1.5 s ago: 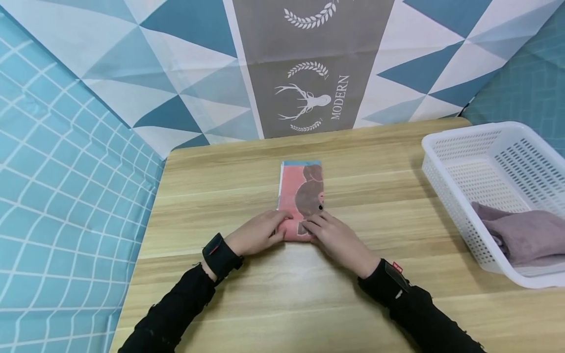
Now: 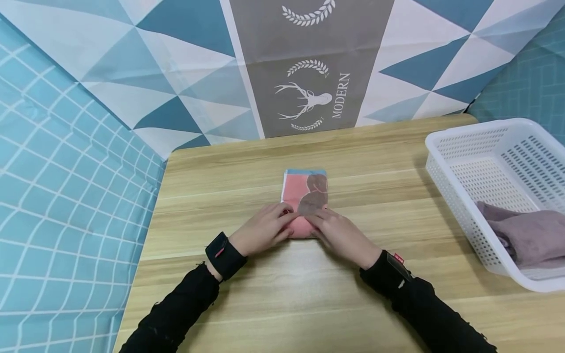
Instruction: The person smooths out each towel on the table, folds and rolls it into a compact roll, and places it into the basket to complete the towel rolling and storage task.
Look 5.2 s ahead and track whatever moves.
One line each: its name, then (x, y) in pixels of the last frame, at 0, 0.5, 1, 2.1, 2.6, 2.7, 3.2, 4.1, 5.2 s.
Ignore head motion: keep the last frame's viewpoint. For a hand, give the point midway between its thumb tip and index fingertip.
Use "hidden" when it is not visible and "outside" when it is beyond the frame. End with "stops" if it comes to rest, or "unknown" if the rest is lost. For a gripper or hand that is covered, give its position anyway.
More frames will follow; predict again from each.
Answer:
pink towel with brown bear print: (304, 204) (306, 205) (303, 210) (301, 215) (301, 215) (301, 214) (304, 221) (303, 220) (301, 227)
right hand: (302, 224) (300, 223) (298, 229) (302, 235) (303, 225) (303, 224) (303, 223) (303, 223) (301, 228)

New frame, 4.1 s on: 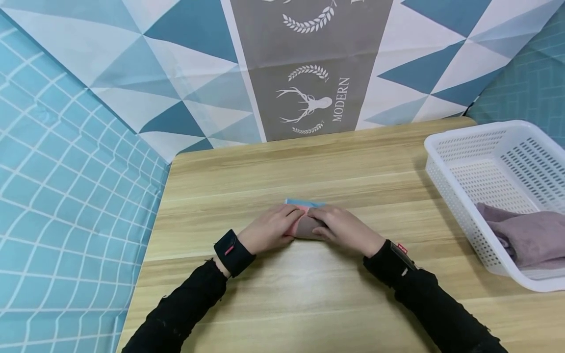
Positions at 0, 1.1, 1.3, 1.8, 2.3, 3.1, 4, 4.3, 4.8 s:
pink towel with brown bear print: (305, 222) (302, 228) (302, 228) (303, 227) (307, 225) (335, 215) (409, 190) (442, 185) (496, 177)
left hand: (295, 226) (297, 225) (297, 225) (297, 229) (297, 230) (324, 220) (393, 197) (426, 191) (476, 182)
right hand: (305, 225) (302, 230) (303, 233) (307, 230) (310, 229) (342, 215) (422, 196) (458, 191) (505, 181)

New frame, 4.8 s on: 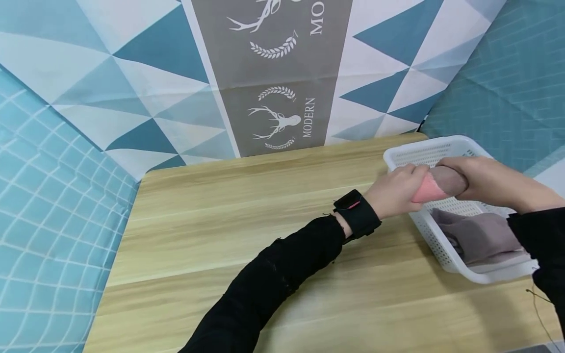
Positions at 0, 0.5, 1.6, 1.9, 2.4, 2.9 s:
pink towel with brown bear print: (438, 183) (466, 190) (458, 209) (458, 212) (454, 215) (443, 214)
left hand: (423, 188) (447, 198) (451, 213) stops
right hand: (446, 186) (465, 196) (453, 215) stops

